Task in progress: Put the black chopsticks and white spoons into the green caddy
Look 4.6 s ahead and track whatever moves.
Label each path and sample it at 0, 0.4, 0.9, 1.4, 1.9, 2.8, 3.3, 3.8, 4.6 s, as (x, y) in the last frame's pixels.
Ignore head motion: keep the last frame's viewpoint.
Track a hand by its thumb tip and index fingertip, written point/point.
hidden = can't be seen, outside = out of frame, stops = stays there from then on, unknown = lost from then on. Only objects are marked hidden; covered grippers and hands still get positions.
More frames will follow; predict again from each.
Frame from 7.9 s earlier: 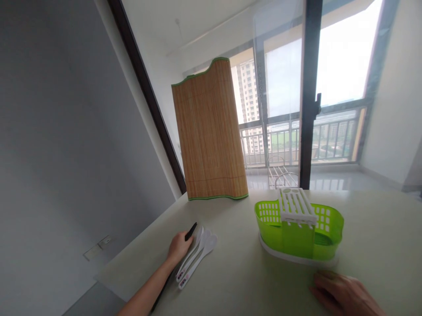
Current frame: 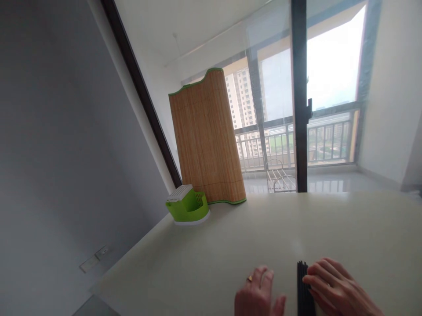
green plastic caddy: (188, 207) (187, 205) (197, 210) (259, 219) (301, 218) (302, 220) (301, 224) stops
pair of black chopsticks: (303, 288) (303, 288) (303, 288) (303, 288) (303, 288) (303, 288) (303, 288) (294, 291) (240, 278)
left hand: (278, 296)/(273, 273) (204, 216)/(201, 207) (208, 218)/(211, 217) (285, 231)/(289, 227) (339, 236)/(340, 233) (278, 228)/(277, 217) (281, 272)/(281, 278) (296, 297)/(285, 284) (252, 270)/(258, 270)
right hand: (310, 289)/(308, 289) (311, 285)/(312, 291) (307, 284)/(311, 290) (308, 286)/(310, 295) (311, 294)/(305, 296) (310, 299)/(305, 298) (305, 312)/(301, 305) (307, 309)/(313, 315) (307, 305)/(314, 313)

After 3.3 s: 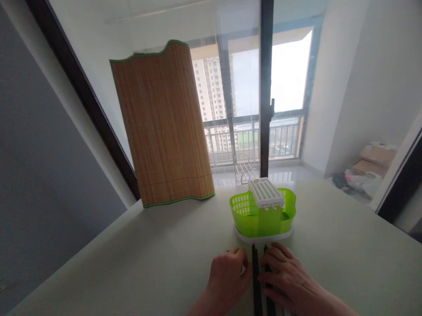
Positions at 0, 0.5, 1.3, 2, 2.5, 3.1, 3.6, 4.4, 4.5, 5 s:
pair of black chopsticks: (256, 281) (257, 282) (205, 282) (238, 243) (264, 252) (226, 197) (245, 191) stops
pair of black chopsticks: (270, 297) (270, 297) (270, 297) (270, 297) (270, 297) (270, 297) (270, 297) (270, 297) (270, 297) (269, 273)
left hand: (245, 261)/(245, 267) (257, 280)/(248, 271) (219, 266)/(224, 264) (233, 238)/(235, 244) (260, 261)/(264, 264) (223, 199)/(221, 194) (244, 184)/(244, 185) (249, 227)/(252, 223) (261, 259)/(263, 255) (270, 291)/(258, 279)
right hand: (264, 293)/(261, 286) (266, 289)/(271, 292) (266, 285)/(271, 290) (262, 281)/(256, 261) (259, 271)/(262, 277) (262, 272)/(258, 268) (270, 265)/(263, 264) (277, 252)/(271, 255) (276, 252)/(271, 253) (270, 271)/(267, 275)

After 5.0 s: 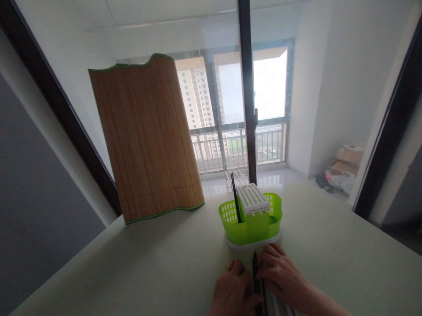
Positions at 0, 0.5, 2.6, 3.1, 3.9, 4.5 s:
pair of black chopsticks: (256, 283) (234, 281) hidden (206, 192) (234, 199) (234, 199)
pair of black chopsticks: (263, 292) (263, 292) (263, 292) (263, 292) (263, 292) (259, 283)
left hand: (263, 301)/(251, 290) (231, 284)/(231, 278) unknown

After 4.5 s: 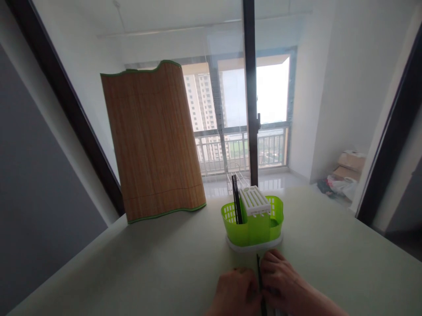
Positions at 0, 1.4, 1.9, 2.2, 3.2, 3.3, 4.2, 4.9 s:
pair of black chopsticks: (261, 284) (247, 260) (252, 270) (256, 270) (228, 197) (230, 198) (234, 201) (235, 201)
white soup spoon: (270, 268) (270, 268) (270, 268) (270, 268) (270, 268) (270, 268) (270, 268) (270, 283)
left hand: (255, 296)/(256, 293) (243, 282)/(248, 273) (255, 286)/(259, 282) (258, 292)/(261, 286) (232, 200)/(230, 201) (233, 200)/(231, 202) (232, 200)/(232, 200) (260, 273)/(259, 276)
right hand: (263, 292)/(270, 294) outside/(253, 299) (245, 301)/(251, 303) (249, 299)/(249, 299) (264, 275)/(261, 279) (264, 275)/(262, 279) (271, 255)/(267, 257) (268, 266)/(267, 267)

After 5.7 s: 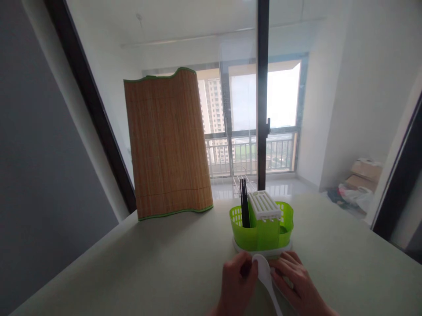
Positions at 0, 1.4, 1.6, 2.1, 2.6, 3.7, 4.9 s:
white soup spoon: (266, 278) (243, 209) stops
white soup spoon: (299, 295) (299, 295) (299, 295) (292, 290) (260, 229) (240, 211) (240, 211)
white soup spoon: (307, 305) (307, 305) (307, 305) (307, 305) (307, 305) (307, 305) (297, 286)
left hand: (255, 261)/(251, 275) (233, 209)/(231, 207) (249, 243)/(249, 240) (271, 271)/(271, 275) (237, 217)/(234, 220) (242, 228)/(239, 235) (267, 296)/(261, 305)
right hand: (274, 273)/(267, 270) (279, 269)/(276, 272) (276, 266)/(275, 271) (278, 265)/(277, 267) (284, 260)/(277, 257) (283, 258)/(280, 263) (297, 259)/(291, 253)

